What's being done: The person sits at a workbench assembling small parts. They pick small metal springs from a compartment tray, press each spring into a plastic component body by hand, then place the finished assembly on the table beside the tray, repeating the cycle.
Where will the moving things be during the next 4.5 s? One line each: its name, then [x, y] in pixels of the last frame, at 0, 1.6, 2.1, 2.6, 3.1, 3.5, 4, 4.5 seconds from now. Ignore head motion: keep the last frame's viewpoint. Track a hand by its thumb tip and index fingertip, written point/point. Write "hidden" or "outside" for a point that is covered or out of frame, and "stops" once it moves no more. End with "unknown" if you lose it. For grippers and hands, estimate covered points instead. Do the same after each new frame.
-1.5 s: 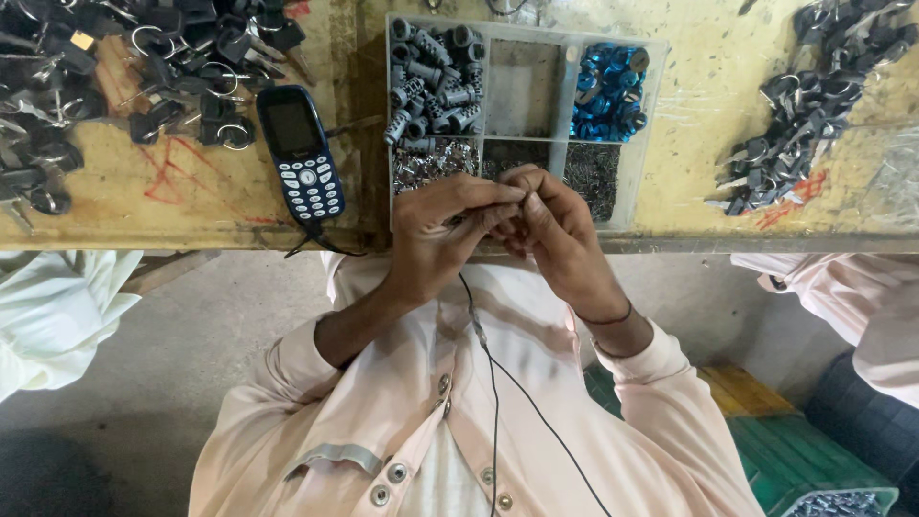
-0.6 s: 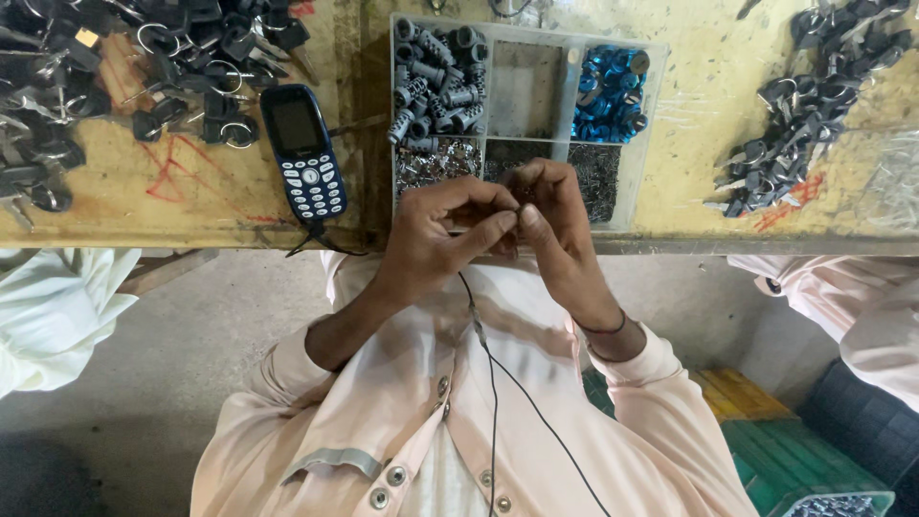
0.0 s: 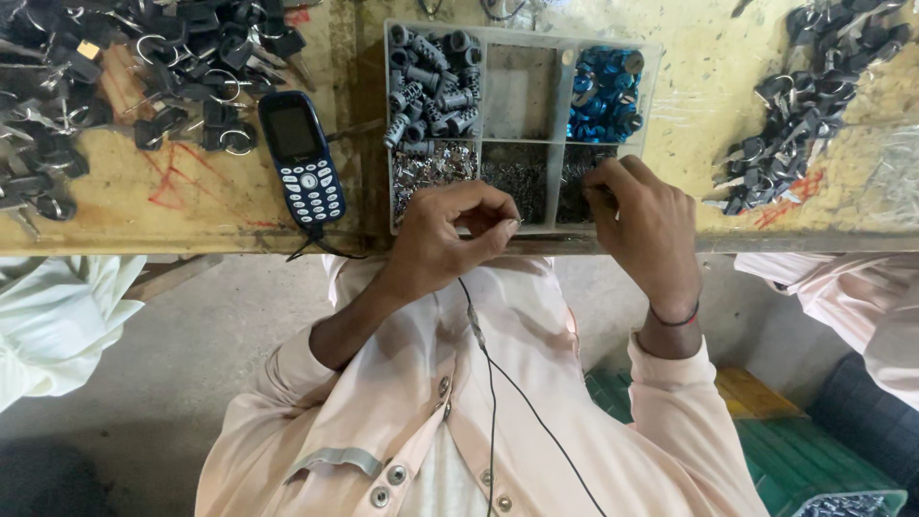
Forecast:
left hand: [511, 225]/[511, 218] [499, 230]/[506, 228] [503, 234]/[506, 230] [504, 231]/[507, 225] [507, 231]/[503, 229] [506, 230]/[494, 229] [512, 236]/[515, 211] [508, 244]/[507, 220]
right hand: [592, 191]/[595, 185] [521, 128]/[521, 120] [511, 46]/[491, 36] [524, 44]/[522, 51] [527, 229]/[536, 204] [546, 224]/[522, 207] [548, 188]/[552, 167] [616, 99]/[627, 80]

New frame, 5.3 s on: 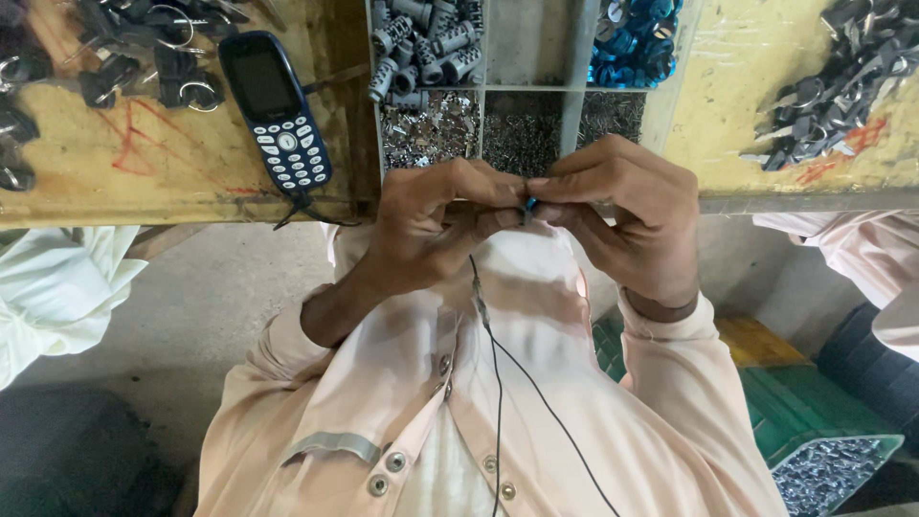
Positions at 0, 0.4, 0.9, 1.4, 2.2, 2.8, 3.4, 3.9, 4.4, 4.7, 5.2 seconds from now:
grey slotted lock cylinder: [521, 213] [509, 297] [508, 253] [507, 223] [514, 216] [517, 208] hidden hidden [496, 157] [509, 164] hidden
blue lock cap: [531, 204] [575, 97] [520, 240] [568, 159] [526, 220] [561, 208] [524, 228] [522, 235] [509, 157] [523, 165] [530, 192]
left hand: [510, 220]/[506, 208] [497, 295]/[487, 279] [497, 258]/[490, 234] [503, 259]/[494, 238] [515, 234]/[504, 218] [508, 235]/[511, 219] [502, 241]/[493, 238] [522, 235]/[532, 209] [507, 160]/[508, 137] [520, 170]/[519, 145] [505, 196]/[536, 165]
right hand: [539, 206]/[548, 188] [572, 119]/[581, 115] [526, 242]/[539, 223] [573, 156]/[581, 138] [541, 219]/[555, 213] [575, 228]/[573, 190] [535, 229]/[557, 183] [530, 233]/[552, 182] [827, 64]/[867, 20] [787, 39]/[829, 24] [570, 195]/[579, 173]

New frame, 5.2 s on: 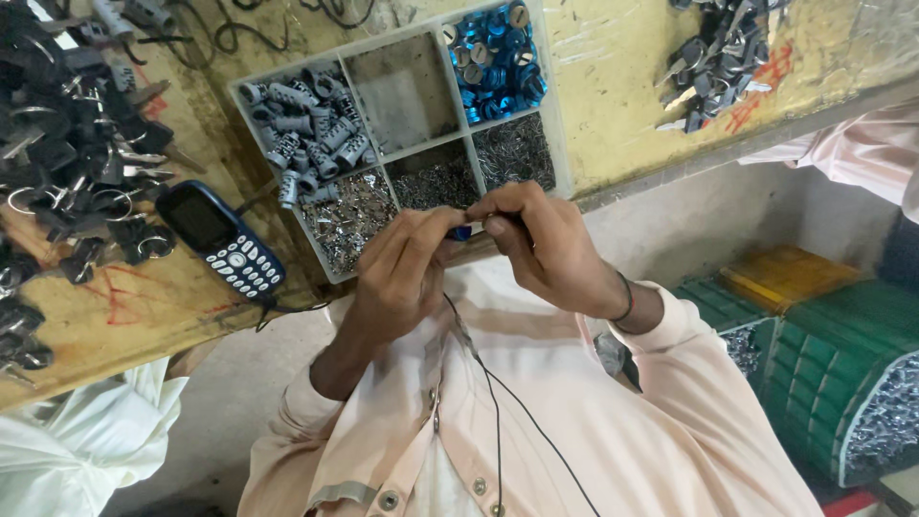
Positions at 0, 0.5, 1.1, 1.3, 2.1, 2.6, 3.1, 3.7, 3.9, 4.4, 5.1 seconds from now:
blue lock cap: [459, 233] [466, 252] [481, 260] [486, 268] [479, 251] [476, 258] [477, 253] [477, 228] [477, 220] [476, 201] [489, 230]
pair of black-headed keys on a ring: [485, 225] [516, 240] [516, 257] [516, 253] [518, 235] [515, 247] [504, 246] [501, 232] [511, 216] [500, 192] [507, 238]
left hand: [443, 241]/[451, 210] [450, 259]/[457, 228] [474, 274]/[476, 245] [480, 273]/[473, 254] [480, 268]/[475, 235] [487, 267]/[479, 233] [477, 266]/[468, 229] [473, 242]/[461, 211] [470, 250]/[467, 207] [451, 204]/[452, 175] [480, 246]/[477, 210]
right hand: [502, 220]/[499, 200] [498, 244]/[493, 188] [519, 265]/[493, 196] [514, 257]/[480, 196] [519, 230]/[496, 184] [529, 243]/[488, 206] [512, 240]/[480, 199] [505, 208]/[480, 163] [507, 206]/[483, 156] [503, 167]/[480, 141] [491, 253]/[482, 157]

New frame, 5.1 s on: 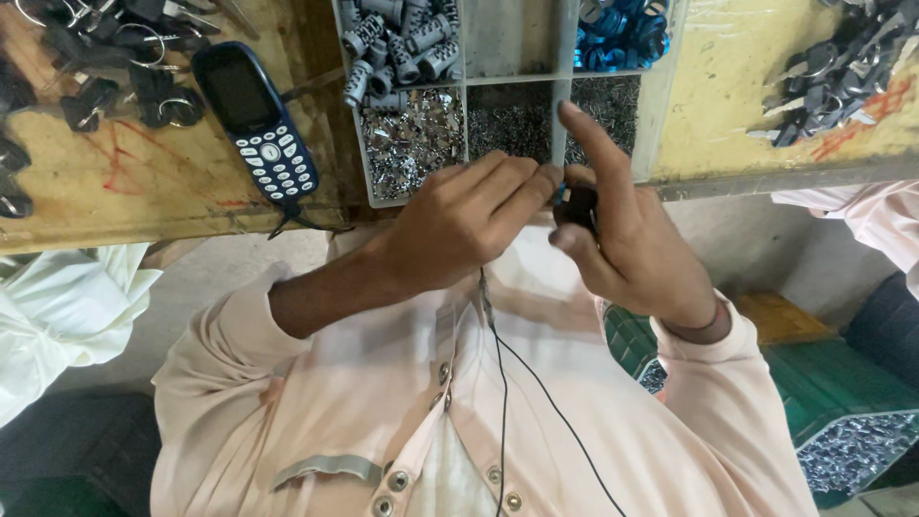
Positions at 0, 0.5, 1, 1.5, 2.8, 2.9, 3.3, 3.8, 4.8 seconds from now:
blue lock cap: [557, 194] [699, 46] [707, 44] [707, 44] [707, 44] [707, 44] [707, 44] [707, 44] hidden
pair of black-headed keys on a ring: [576, 207] [696, 74] [698, 83] stops
grey slotted lock cylinder: hidden hidden hidden [826, 42] [540, 183] [538, 183] [569, 192] [603, 207] [638, 177]
black-headed key: hidden hidden hidden hidden [590, 182] [588, 184] [614, 202] [638, 226] hidden
blue lock cap: hidden hidden hidden hidden [562, 185] [561, 185] [591, 197] [625, 215] [653, 186]
left hand: [537, 209]/[549, 169] [452, 188]/[459, 146] [460, 162]/[474, 147] [470, 168]/[484, 152] [543, 200]/[549, 160] [547, 199]/[552, 157] [580, 214]/[599, 159] [608, 225]/[638, 172] [647, 189]/[657, 177]
right hand: [549, 219]/[579, 109] [695, 92]/[728, 54] outside [894, 27]/[876, 34] [556, 201]/[589, 148] [558, 199]/[592, 156] [585, 212]/[616, 185] [619, 222]/[642, 198] [792, 109]/[817, 84]

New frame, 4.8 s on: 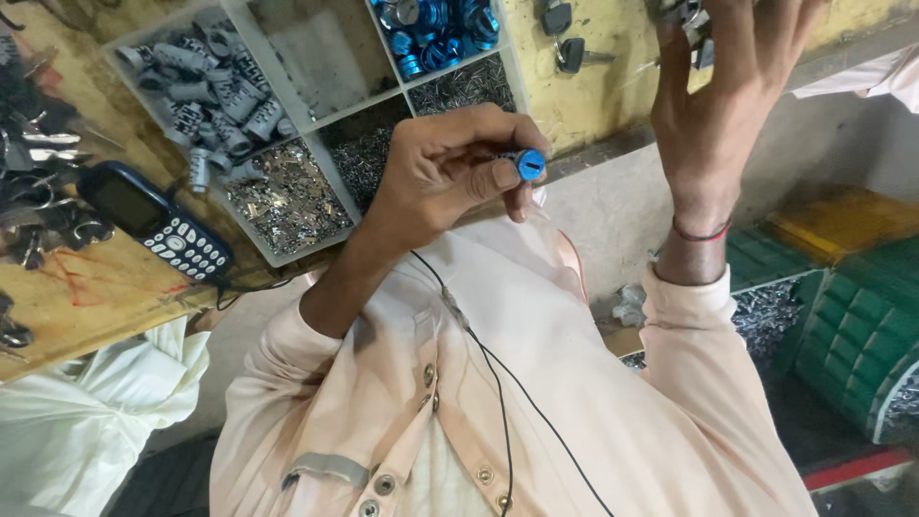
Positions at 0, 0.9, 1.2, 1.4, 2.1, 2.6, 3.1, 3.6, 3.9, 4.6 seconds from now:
grey slotted lock cylinder: [513, 161] [496, 171] [478, 167] [485, 165] [481, 167] [475, 165] [491, 169] [503, 172] [455, 197] [463, 224]
tiny metal piece with spring: hidden hidden hidden hidden hidden hidden hidden hidden [549, 168] [487, 210]
left hand: [520, 172]/[537, 153] [484, 183]/[503, 141] [474, 178]/[484, 143] [480, 176]/[487, 144] [471, 181]/[482, 149] [466, 178]/[477, 146] [478, 182]/[496, 144] [497, 187]/[514, 149] [479, 207]/[474, 171] [474, 233]/[448, 206]
right hand: [685, 22]/outside [595, 86]/[606, 72] [501, 177]/[509, 155] [504, 166]/[510, 148] [509, 169]/[508, 157] [500, 165]/[499, 158] [515, 150]/[535, 117] [557, 147]/[562, 156] [561, 171]/[557, 199] [495, 207]/[490, 218]

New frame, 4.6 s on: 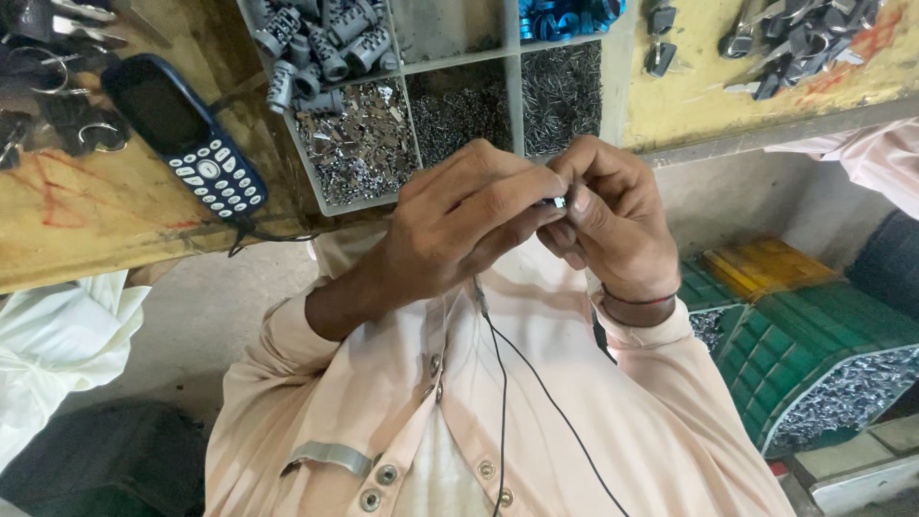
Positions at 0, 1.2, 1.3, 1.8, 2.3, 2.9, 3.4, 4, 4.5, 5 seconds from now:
grey slotted lock cylinder: [554, 203] [500, 222] [495, 222] [525, 195] [556, 167] [545, 174] [534, 174] [547, 188] [534, 186] [585, 141]
tiny metal piece with spring: [569, 194] [545, 217] [544, 219] [523, 173] [503, 175] [516, 188] [514, 193] [513, 194] stops
left hand: [554, 214]/[553, 180] [531, 229]/[534, 209] [525, 230]/[526, 215] [504, 182]/[511, 162] [492, 177]/[497, 172] [503, 195]/[510, 185] [496, 200]/[509, 196] [494, 201]/[507, 193] [492, 205]/[505, 194] [488, 206]/[502, 195]
right hand: [585, 191]/[563, 203] [546, 221]/[560, 204] [541, 227]/[559, 194] [511, 203]/[531, 176] [571, 172]/[583, 156] [542, 163]/[551, 143] [544, 169]/[539, 149] [551, 174]/[555, 157] [547, 170]/[536, 161] [585, 145]/[586, 114]

